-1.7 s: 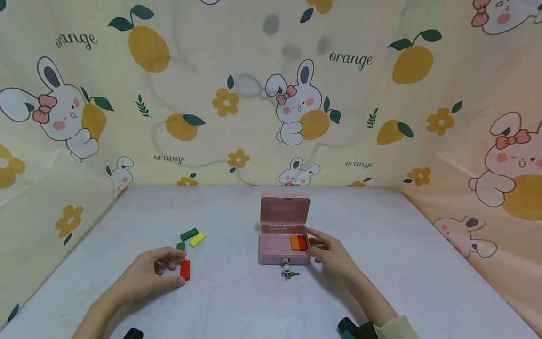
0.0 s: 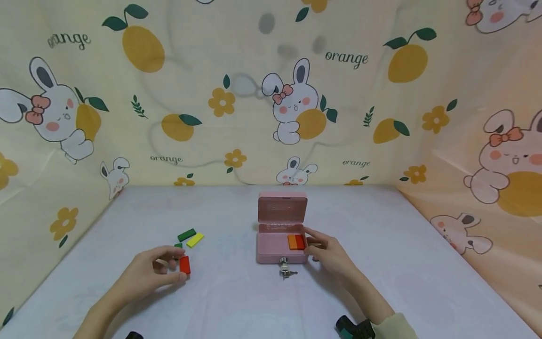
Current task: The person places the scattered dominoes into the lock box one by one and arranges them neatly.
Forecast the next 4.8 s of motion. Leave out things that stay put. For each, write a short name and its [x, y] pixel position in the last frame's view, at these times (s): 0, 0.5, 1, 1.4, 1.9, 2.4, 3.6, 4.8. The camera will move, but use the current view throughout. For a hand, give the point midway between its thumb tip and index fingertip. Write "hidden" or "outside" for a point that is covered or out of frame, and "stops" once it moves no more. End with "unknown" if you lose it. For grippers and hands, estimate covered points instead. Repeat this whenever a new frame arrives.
red domino: [185, 266] [184, 263] [187, 262] [189, 262] [206, 256] [230, 247] [274, 238] [285, 241]
left hand: [192, 263] [191, 260] [193, 260] [196, 260] [211, 256] [236, 245] [280, 238] [291, 239]

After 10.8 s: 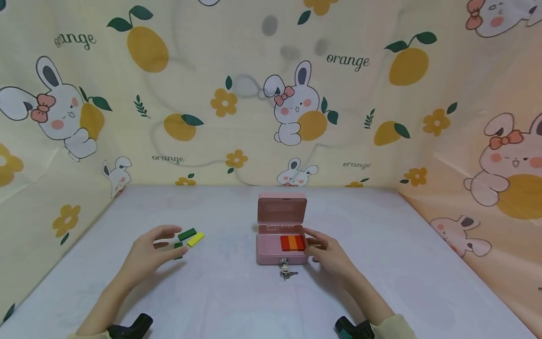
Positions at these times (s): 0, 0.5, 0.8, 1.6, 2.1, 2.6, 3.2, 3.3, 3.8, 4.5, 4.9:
left hand: [190, 237] [178, 241] [182, 244] [184, 248] stops

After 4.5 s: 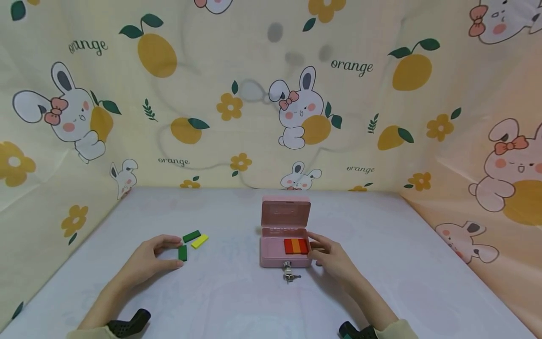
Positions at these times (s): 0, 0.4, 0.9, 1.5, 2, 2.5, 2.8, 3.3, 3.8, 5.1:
green domino: [182, 253] [182, 253] [182, 253] [181, 249] [181, 248] [182, 246] [183, 244] [186, 244] [191, 246] [209, 244]
left hand: [189, 249] [189, 249] [188, 249] [188, 246] [188, 244] [188, 242] [189, 242] [192, 242] [196, 245] [215, 243]

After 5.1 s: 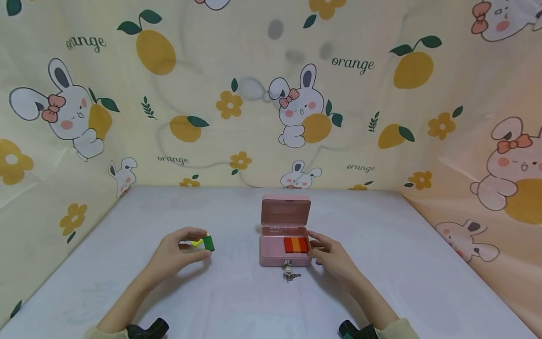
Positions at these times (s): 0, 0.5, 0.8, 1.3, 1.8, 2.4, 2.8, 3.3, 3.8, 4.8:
green domino: [208, 243] [237, 244] [251, 242] [268, 239] [274, 235] [279, 238] [281, 240] [280, 241] [281, 243] [281, 246]
left hand: [214, 242] [243, 243] [257, 241] [274, 238] [280, 235] [285, 238] [286, 239] [287, 241] stops

